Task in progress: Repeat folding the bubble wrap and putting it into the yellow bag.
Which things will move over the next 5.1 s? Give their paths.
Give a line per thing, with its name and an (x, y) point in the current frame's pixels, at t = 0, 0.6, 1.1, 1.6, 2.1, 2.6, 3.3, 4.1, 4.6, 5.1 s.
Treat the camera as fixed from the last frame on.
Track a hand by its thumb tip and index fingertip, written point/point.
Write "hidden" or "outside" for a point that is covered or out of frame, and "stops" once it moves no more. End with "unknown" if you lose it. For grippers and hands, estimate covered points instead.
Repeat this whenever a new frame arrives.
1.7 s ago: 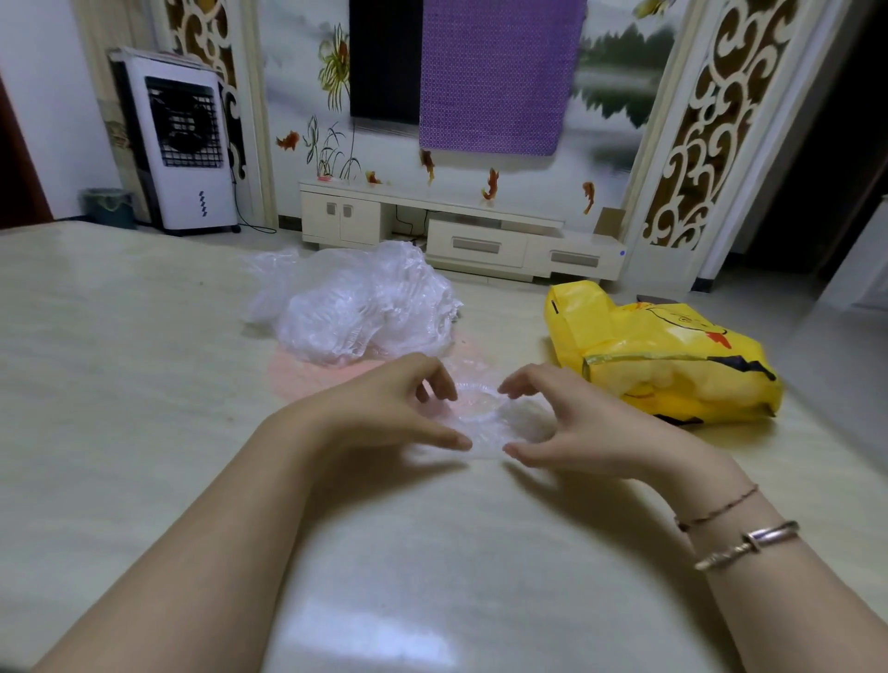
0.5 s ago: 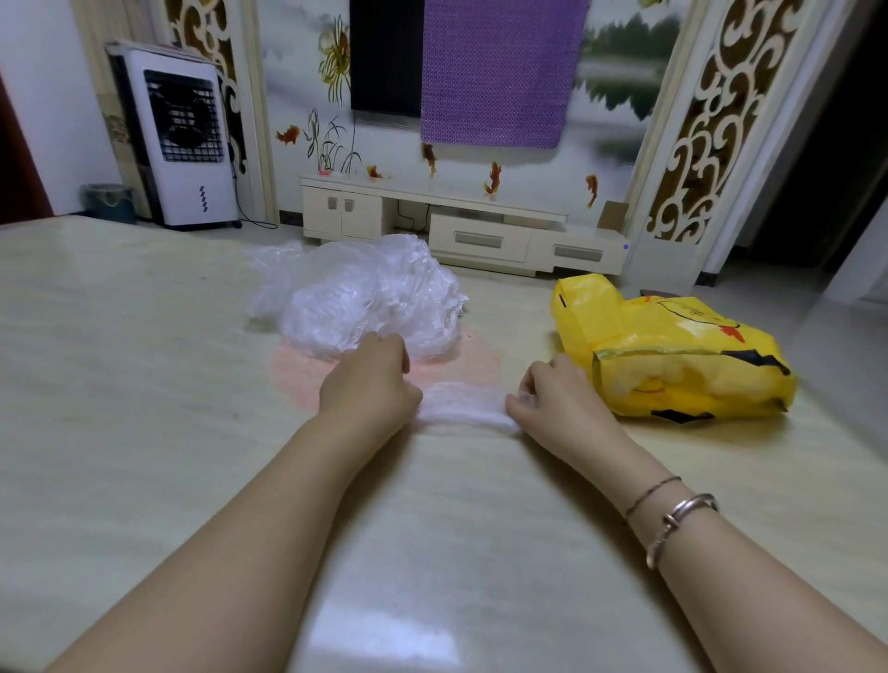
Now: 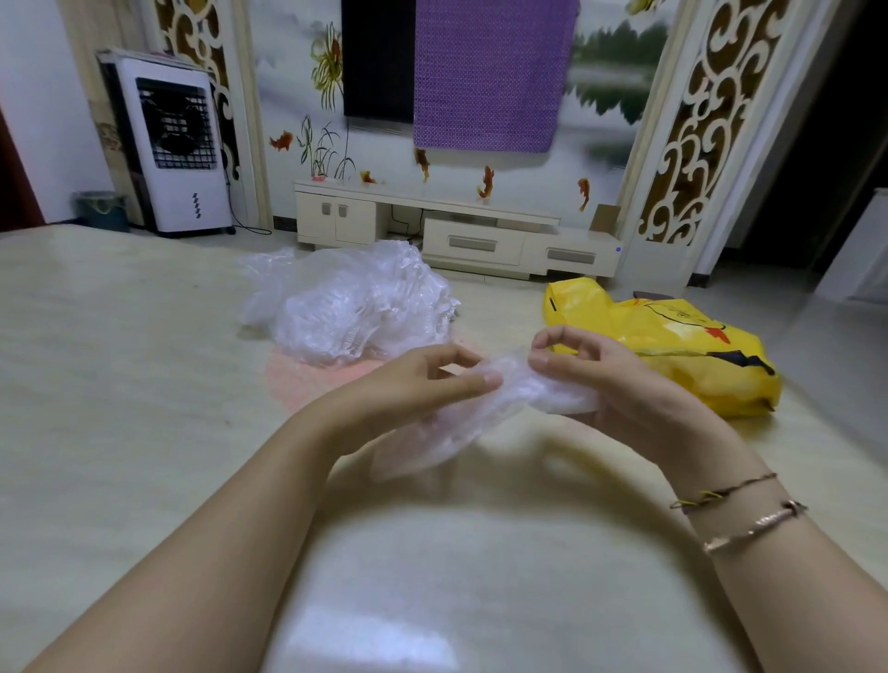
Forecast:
clear plastic wrap piece: (479, 404) (457, 392) (465, 398) (462, 391) (462, 391) (473, 389) (468, 405) (618, 404) hidden hidden
left hand: (507, 377)/(503, 376) (440, 369)/(414, 346) (448, 377)/(455, 389) (442, 395)/(436, 370) (454, 383)/(439, 362) (455, 395)/(454, 400) (449, 379)/(442, 386) (575, 379)/(590, 385) (589, 371)/(608, 369) (578, 387)/(590, 370)
right hand: (526, 359)/(529, 349) (478, 425)/(459, 393) (483, 413)/(476, 423) (484, 371)/(511, 366) (475, 424)/(458, 401) (486, 382)/(500, 377) (479, 390)/(493, 393) (649, 414)/(627, 413) (615, 371)/(603, 369) (636, 392)/(585, 360)

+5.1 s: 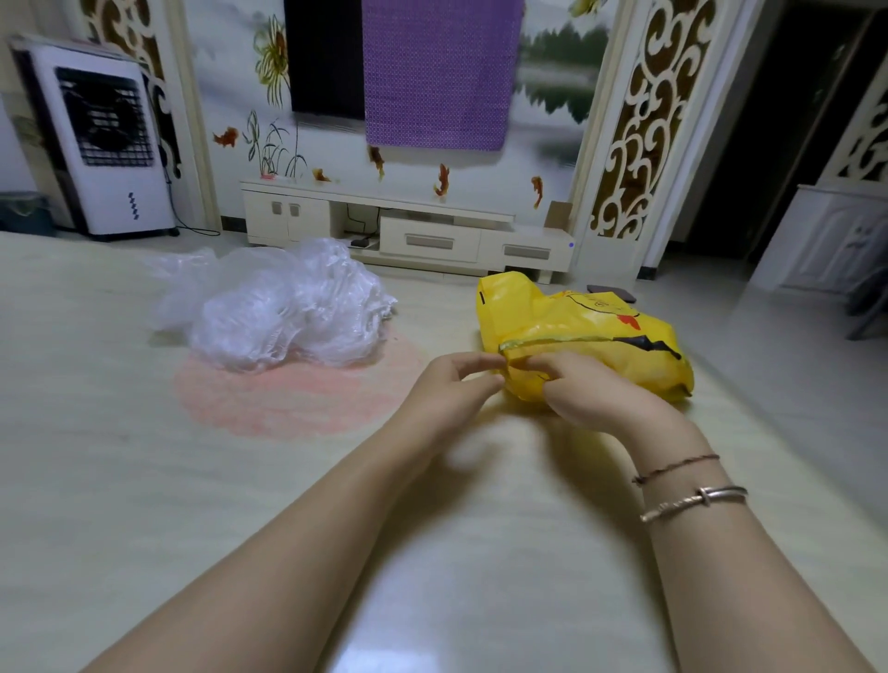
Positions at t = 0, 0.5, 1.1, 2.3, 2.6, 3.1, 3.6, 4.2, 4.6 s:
clear plastic wrap piece: hidden hidden (292, 284) (421, 357) (411, 417) (379, 384) (377, 404) (371, 422) (365, 426)
left hand: (499, 379)/(512, 363) (319, 332)/(335, 308) (290, 314)/(314, 298) (374, 342)/(348, 340) (340, 289)/(375, 337) (328, 303)/(327, 307) (302, 355)/(284, 362) (357, 423)/(353, 368) (363, 443)/(351, 370)
right hand: (556, 382)/(512, 352) (516, 365)/(475, 377) (439, 382)/(397, 373) (489, 323)/(484, 325) (431, 327)/(439, 335) (430, 373)/(408, 376) (444, 355)/(451, 352) (394, 391)/(382, 383) (375, 440)/(391, 380)

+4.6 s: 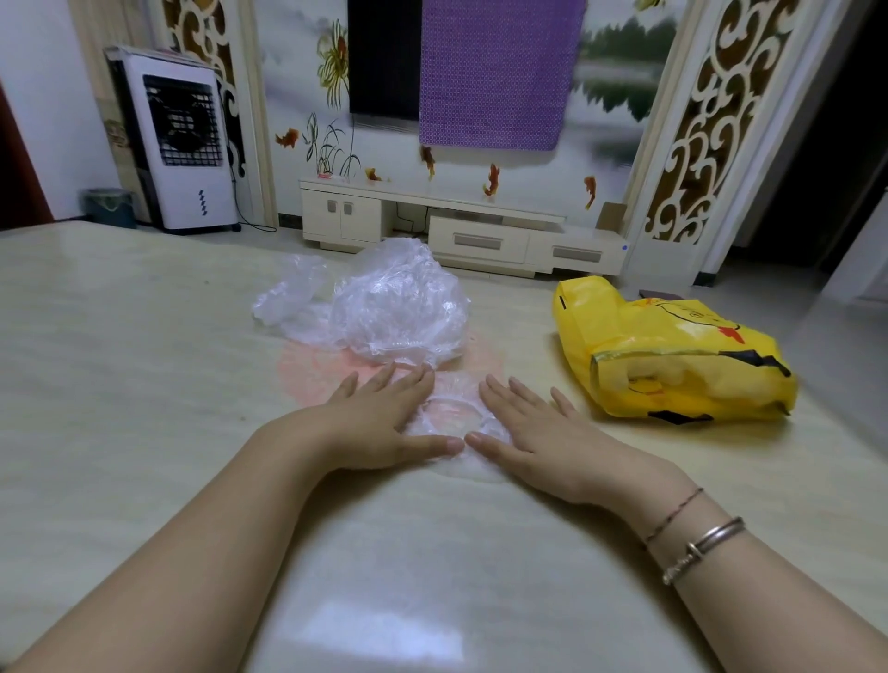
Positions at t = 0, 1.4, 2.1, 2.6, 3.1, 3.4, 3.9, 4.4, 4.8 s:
clear plastic wrap piece: (455, 423) (454, 409) (474, 398) (436, 382) (453, 410) (468, 422) (475, 397) stops
left hand: (459, 439)/(438, 367) (406, 365)/(391, 371) (468, 327)/(468, 341) (432, 339)/(430, 321) (426, 372)/(414, 335) (455, 399)/(463, 382) (463, 352)/(452, 393) (456, 406)/(449, 381) (470, 391)/(457, 368)
right hand: (470, 437)/(477, 380) (506, 378)/(523, 387) (502, 375)/(542, 388) (512, 357)/(529, 319) (487, 424)/(481, 409) (493, 437)/(490, 420) (485, 397)/(510, 425) (492, 407)/(485, 393) (487, 431)/(472, 405)

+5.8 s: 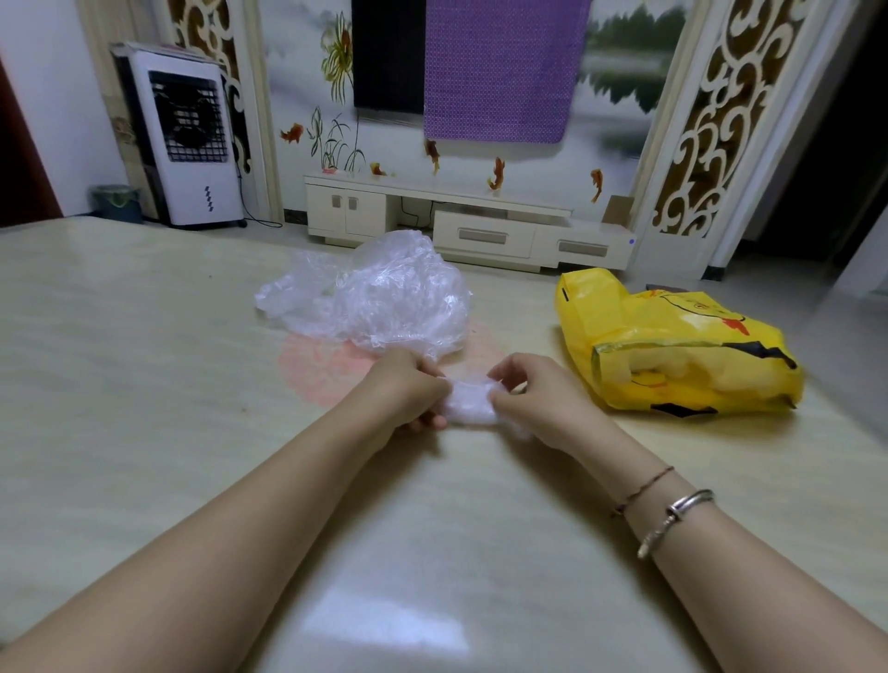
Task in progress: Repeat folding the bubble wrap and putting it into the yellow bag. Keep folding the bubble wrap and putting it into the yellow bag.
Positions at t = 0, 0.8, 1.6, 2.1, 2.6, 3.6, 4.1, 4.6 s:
clear plastic wrap piece: (472, 402) (628, 365) hidden hidden hidden hidden hidden hidden
clear plastic wrap piece: hidden hidden hidden (417, 329) (469, 336) (525, 364) (495, 387) (462, 389)
left hand: (441, 386)/(447, 384) (606, 365)/(596, 372) (575, 372)/(579, 364) (436, 353)/(430, 341) (460, 329)/(474, 313) (487, 336)/(471, 347) (461, 318)/(460, 324) (386, 334)/(379, 341)
right hand: (492, 390)/(485, 381) (653, 377)/(641, 360) (670, 384)/(603, 346) (551, 384)/(521, 392) (513, 361)/(506, 348) (568, 312)/(558, 314) (541, 315)/(509, 345) (518, 342)/(522, 361)

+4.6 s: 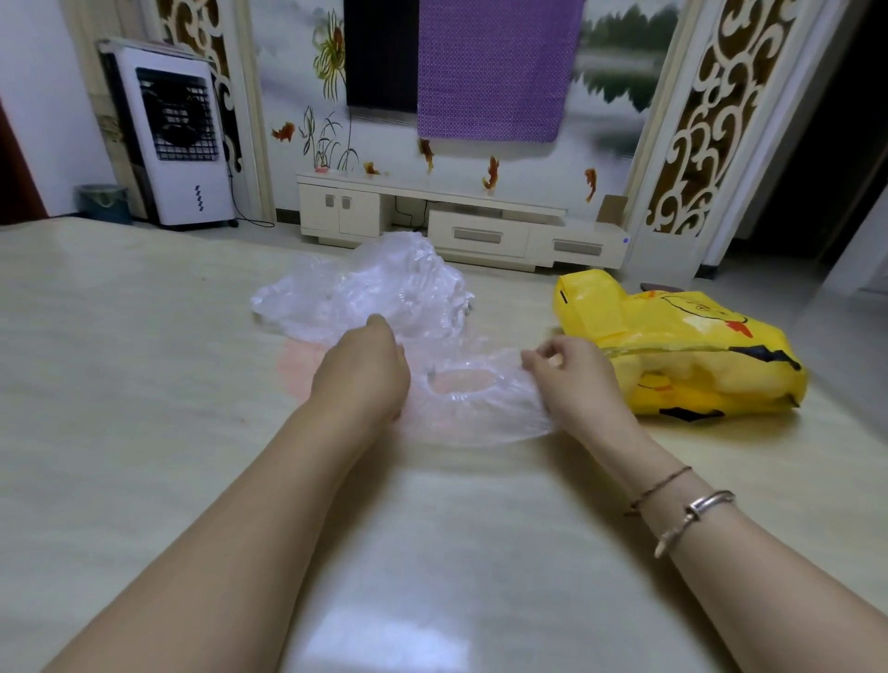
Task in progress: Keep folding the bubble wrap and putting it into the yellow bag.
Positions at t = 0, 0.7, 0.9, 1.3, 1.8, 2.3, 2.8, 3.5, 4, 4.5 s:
clear plastic wrap piece: (468, 395) (467, 423) (469, 419) (473, 423) (464, 385) (460, 403) (490, 418) (476, 397) (475, 392) (473, 388)
left hand: (389, 340)/(381, 347) (467, 458)/(441, 371) (474, 447)/(449, 363) (463, 454)/(446, 410) (420, 360)/(418, 392) (405, 387)/(402, 365) (523, 382)/(520, 375) (443, 371)/(436, 326) (465, 333)/(458, 380) (462, 394)/(441, 357)
right hand: (525, 347)/(528, 366) (491, 432)/(494, 373) (494, 432)/(503, 365) (514, 454)/(496, 415) (519, 360)/(541, 404) (504, 384)/(525, 392) (539, 348)/(553, 351) (500, 425)/(484, 409) (484, 380)/(488, 396) (499, 390)/(489, 372)

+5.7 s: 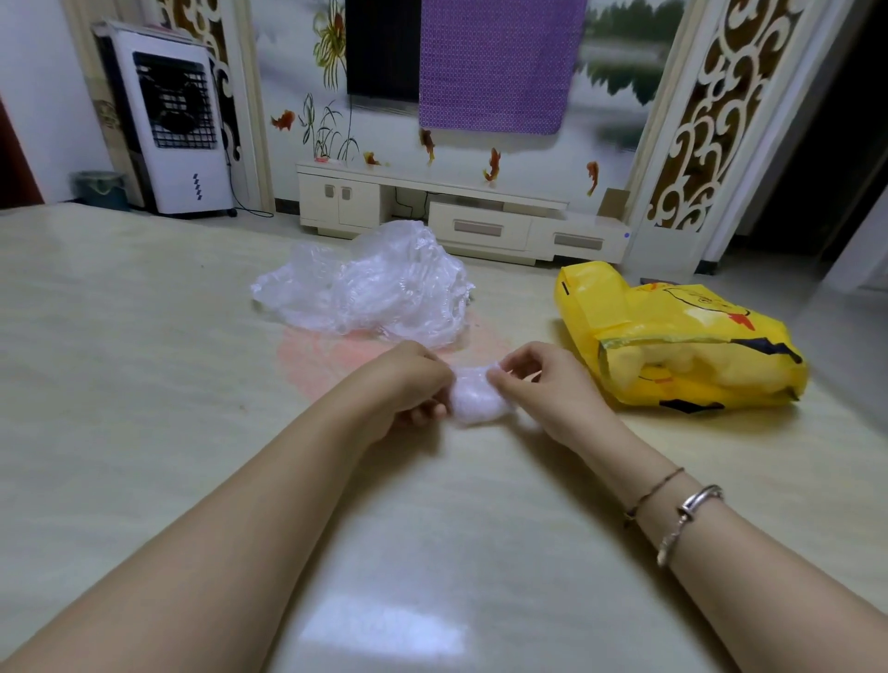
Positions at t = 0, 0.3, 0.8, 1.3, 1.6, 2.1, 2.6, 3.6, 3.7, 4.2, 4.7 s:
clear plastic wrap piece: (477, 394) (479, 400) (626, 406) hidden hidden hidden hidden hidden hidden hidden hidden
clear plastic wrap piece: hidden hidden hidden hidden hidden hidden hidden (468, 383) (469, 379) (499, 358) (573, 316)
left hand: (442, 384)/(458, 395) (446, 379)/(459, 386) (557, 357)/(534, 362) (604, 366)/(592, 374) (604, 366)/(593, 377) (511, 355)/(517, 347) (419, 341)/(423, 318) (479, 341)/(468, 339) (480, 344)/(460, 340) (511, 337)/(522, 336) (487, 332)/(482, 312)
right hand: (487, 369)/(497, 372) (491, 381)/(502, 379) (649, 416)/(640, 418) (627, 372)/(607, 374) (647, 391)/(624, 378) (719, 387)/(620, 336) (642, 376)/(588, 378) (510, 365)/(486, 343) (513, 367)/(489, 344) (511, 329)/(478, 341) (611, 289)/(610, 298)

